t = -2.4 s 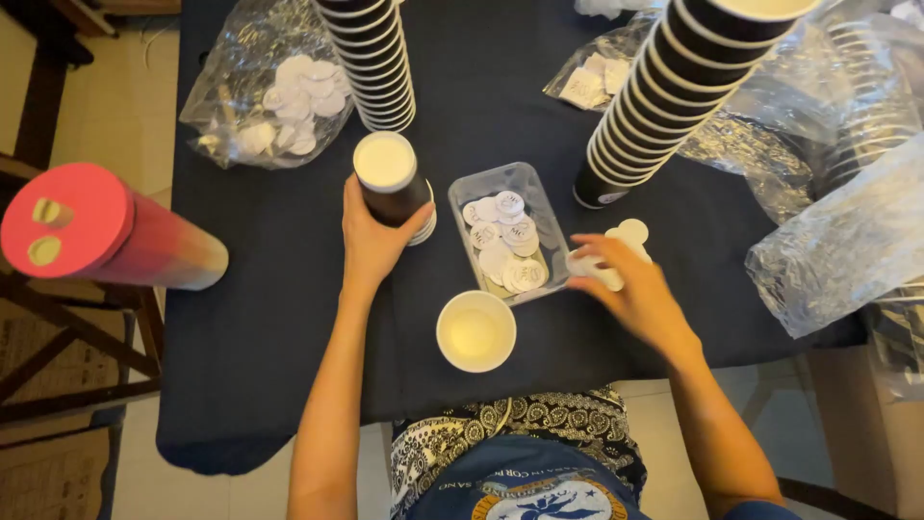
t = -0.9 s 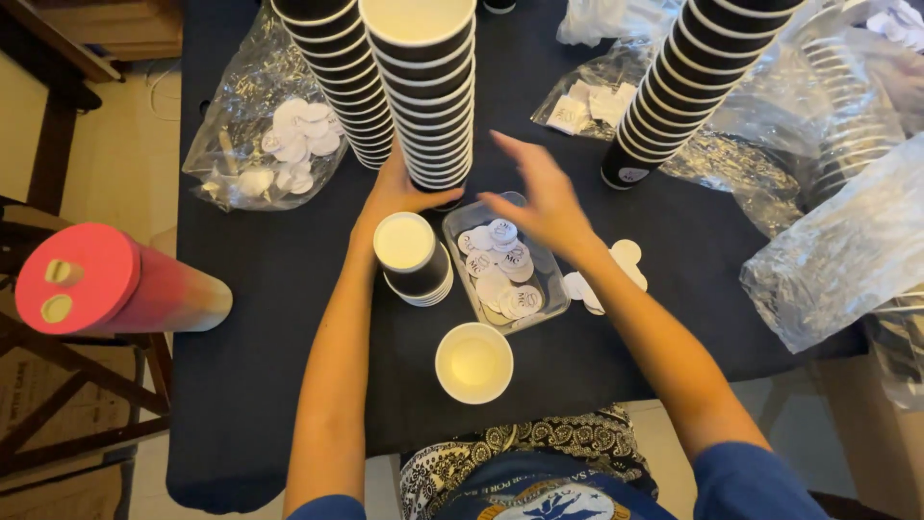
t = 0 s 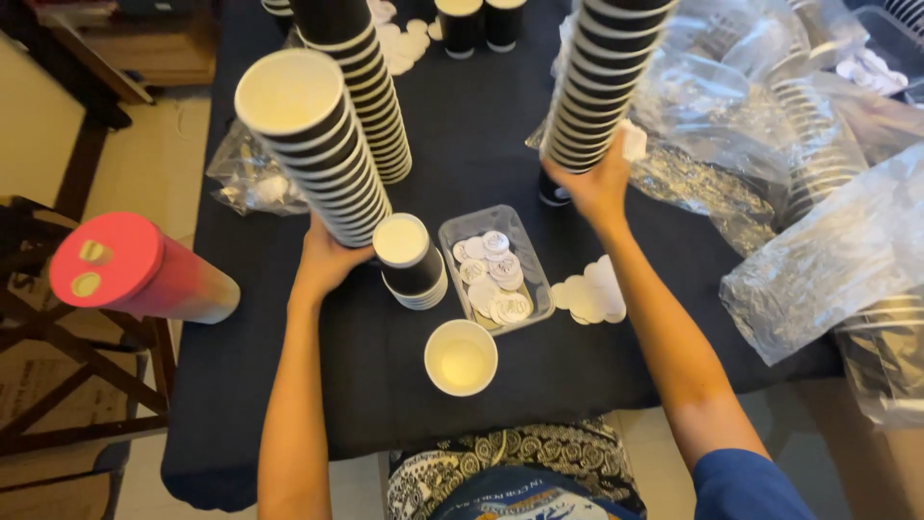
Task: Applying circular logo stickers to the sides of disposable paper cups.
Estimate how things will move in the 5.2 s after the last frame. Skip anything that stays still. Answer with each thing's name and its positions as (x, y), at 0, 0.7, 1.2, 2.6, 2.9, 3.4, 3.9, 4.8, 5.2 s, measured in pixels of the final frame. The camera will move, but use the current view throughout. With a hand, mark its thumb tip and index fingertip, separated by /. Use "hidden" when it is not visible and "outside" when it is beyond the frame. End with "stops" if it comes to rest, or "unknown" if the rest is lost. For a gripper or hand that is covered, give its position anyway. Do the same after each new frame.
tall stack of black paper cups: (321, 156) (234, 201) (222, 196) (230, 198) stops
tall stack of black paper cups: (595, 87) (417, 77) (292, 129) (308, 157) stops
black paper cup: (461, 358) (461, 358) (461, 358) (485, 282) (488, 276) (485, 274) (485, 282) (475, 278) (475, 278)
round white logo sticker: hidden hidden hidden hidden hidden hidden (529, 205) (517, 336) (505, 346)
left hand: (385, 241)/(328, 181) (339, 265)/(248, 228) (327, 261)/(243, 230) (509, 313)/(470, 251) (507, 307)/(470, 255) (504, 302)/(467, 255) (511, 319)/(472, 262) (509, 349)/(502, 329) (521, 368)/(505, 347)
right hand: (541, 159)/(603, 113) (413, 194)/(426, 125) (349, 239)/(349, 136) (513, 224)/(512, 213) (536, 236)/(532, 220) (528, 226)/(528, 214) (531, 211)/(534, 207) (524, 340)/(536, 331) (502, 374)/(508, 361)

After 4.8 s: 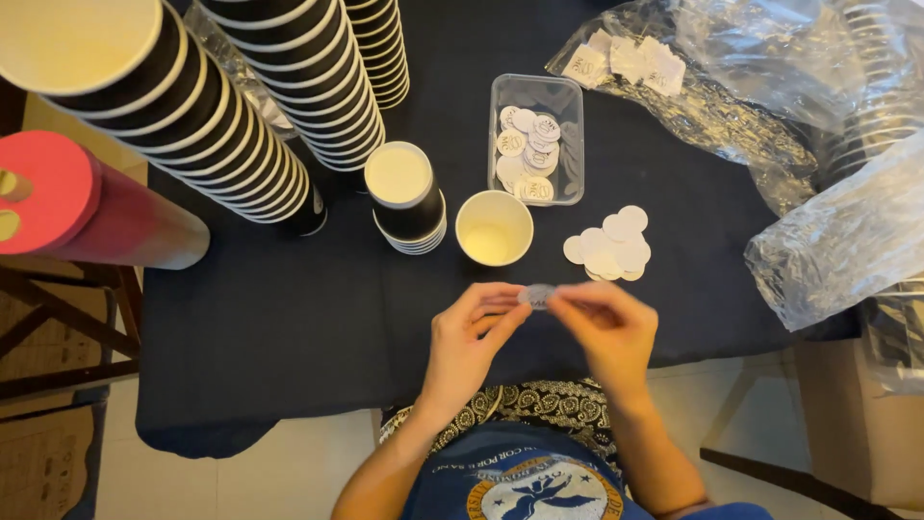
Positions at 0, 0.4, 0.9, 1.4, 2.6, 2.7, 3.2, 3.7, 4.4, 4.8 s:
round white logo sticker: (537, 296) (527, 309) (536, 324) (533, 314) (520, 318) (527, 316) (524, 319) (521, 306) (533, 303) (543, 309)
left hand: (530, 311)/(521, 288) (544, 334)/(526, 309) (539, 344)/(533, 319) (538, 334)/(529, 312) (520, 323)/(515, 306) (525, 323)/(522, 310) (529, 330)/(521, 315) (521, 317)/(523, 309) (521, 322)/(530, 319) (536, 321)/(539, 319)
right hand: (544, 301)/(558, 291) (521, 340)/(531, 327) (526, 344)/(537, 319) (525, 336)/(534, 309) (506, 343)/(514, 296) (509, 340)/(521, 296) (513, 343)/(522, 302) (525, 318)/(528, 308) (603, 268)/(610, 276) (556, 310)/(559, 313)

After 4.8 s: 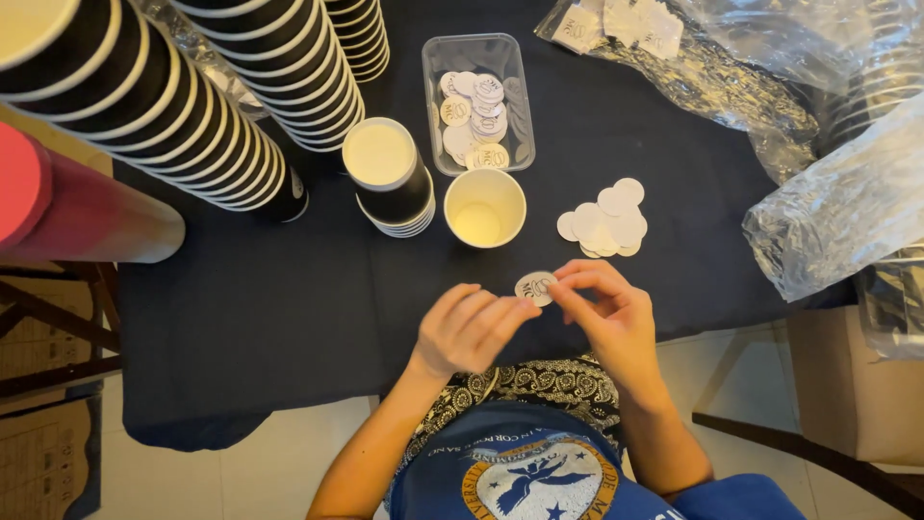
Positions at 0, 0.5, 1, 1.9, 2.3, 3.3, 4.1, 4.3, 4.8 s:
black paper cup: (484, 208) (484, 208) (484, 208) (502, 277) (506, 304) (506, 273) (509, 280) stops
round white logo sticker: (537, 289) (536, 281) (538, 284) (537, 382) (550, 397) (518, 292) stops
left hand: (531, 303)/(534, 300) (512, 294)/(510, 288) (508, 292)/(496, 279) (513, 300)/(496, 256) (518, 314)/(515, 285) (493, 249)/(496, 237) (501, 249)/(505, 236) (502, 254)/(504, 236) (500, 263)/(507, 236)
right hand: (551, 289)/(554, 293) (556, 285)/(555, 277) (558, 279)/(561, 277) (551, 367)/(553, 360) (565, 381)/(566, 377) (540, 289)/(541, 285) (541, 291)/(542, 284) (530, 291)/(544, 284) (511, 279)/(565, 268)

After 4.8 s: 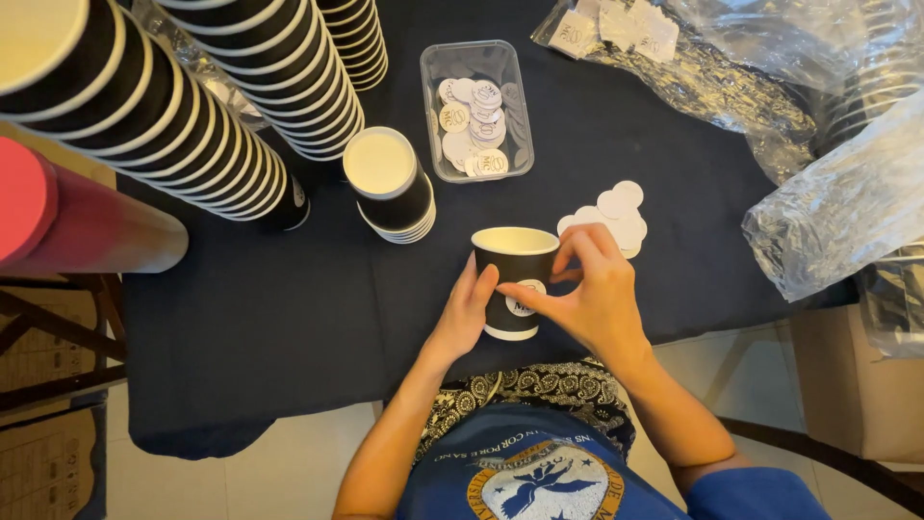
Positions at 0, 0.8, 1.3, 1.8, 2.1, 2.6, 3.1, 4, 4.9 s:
short stack of upside-down cups: (388, 185) (388, 185) (388, 185) (388, 185) (388, 185) (388, 185) (410, 215) (395, 199) (395, 199)
black paper cup: (514, 282) (510, 275) (599, 149) (601, 111) stops
black paper cup: hidden hidden hidden (372, 165) (372, 165) (372, 165) (411, 192) (491, 252) (487, 235)
round white logo sticker: (524, 298) (519, 297) (549, 225) (583, 145) stops
left hand: (499, 266)/(506, 238) (485, 269)/(489, 233) (440, 300)/(448, 278) (416, 297)/(407, 279) (417, 296)/(396, 284) (459, 254)/(364, 224) (447, 215)/(382, 191) (532, 296)/(473, 225) (517, 277)/(472, 203)
right hand: (510, 281)/(564, 269) (488, 306)/(557, 204) (556, 174)/(635, 107) (559, 149)/(635, 110) (469, 243)/(472, 224) (408, 216)/(441, 140) (376, 228)/(398, 144) (535, 221)/(498, 231) (488, 132)/(484, 129)

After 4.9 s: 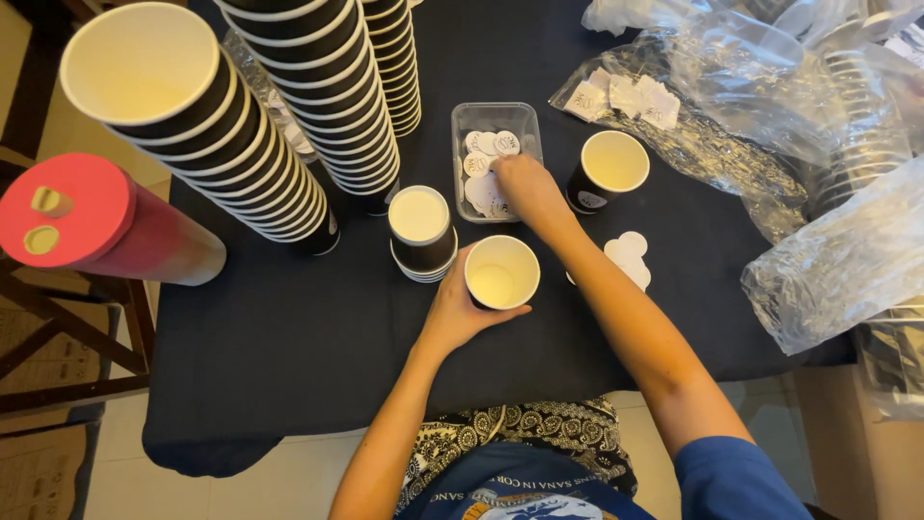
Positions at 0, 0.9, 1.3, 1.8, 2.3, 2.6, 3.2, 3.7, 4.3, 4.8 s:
round white logo sticker: hidden (551, 247) (546, 336) (543, 335) (549, 351) (548, 353) (543, 349) (545, 348) (536, 344) (533, 331)
left hand: (526, 315)/(488, 245) (493, 336)/(483, 310) (536, 355)/(538, 345) (544, 346)/(542, 332) (561, 365)/(547, 347) (559, 366)/(545, 350) (558, 368)/(541, 345) (553, 361)/(541, 346) (543, 357)/(540, 351) (514, 342)/(511, 340)
right hand: (504, 183)/(501, 180) (561, 245)/(568, 238) (557, 337)/(564, 323) (528, 357)/(543, 317) (548, 377)/(551, 353) (548, 380)/(551, 358) (547, 368)/(550, 353) (548, 373)/(552, 357) (543, 362)/(546, 358) (615, 281)/(617, 285)

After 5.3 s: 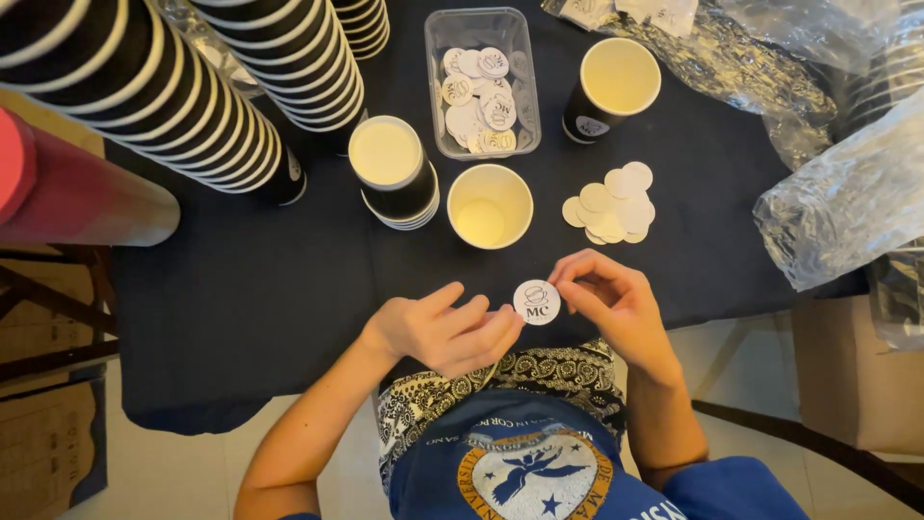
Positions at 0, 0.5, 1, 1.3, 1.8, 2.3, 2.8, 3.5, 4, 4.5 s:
black paper cup: (489, 207) (489, 207) (503, 243) (508, 265) (492, 268) (530, 252) (542, 236) (509, 278) (506, 275) (513, 262)
round white logo sticker: (536, 302) (559, 266) (541, 332) (534, 360) (510, 391) (599, 366) (567, 362) (529, 399) (535, 373) (547, 298)
left hand: (502, 311)/(515, 320) (504, 261)/(439, 209) (510, 247)/(507, 217) (500, 266)/(519, 263) (539, 324)/(466, 229) (550, 302)/(490, 216) (490, 251)/(492, 208) (529, 305)/(503, 224) (512, 275)/(512, 240) (520, 252)/(504, 216)
right hand: (560, 284)/(560, 292) (580, 267)/(581, 265) (555, 322)/(557, 322) (552, 347)/(550, 348) (527, 376)/(527, 371) (594, 357)/(600, 345) (580, 347)/(580, 343) (544, 389)/(546, 388) (558, 360)/(558, 359) (567, 293)/(572, 300)

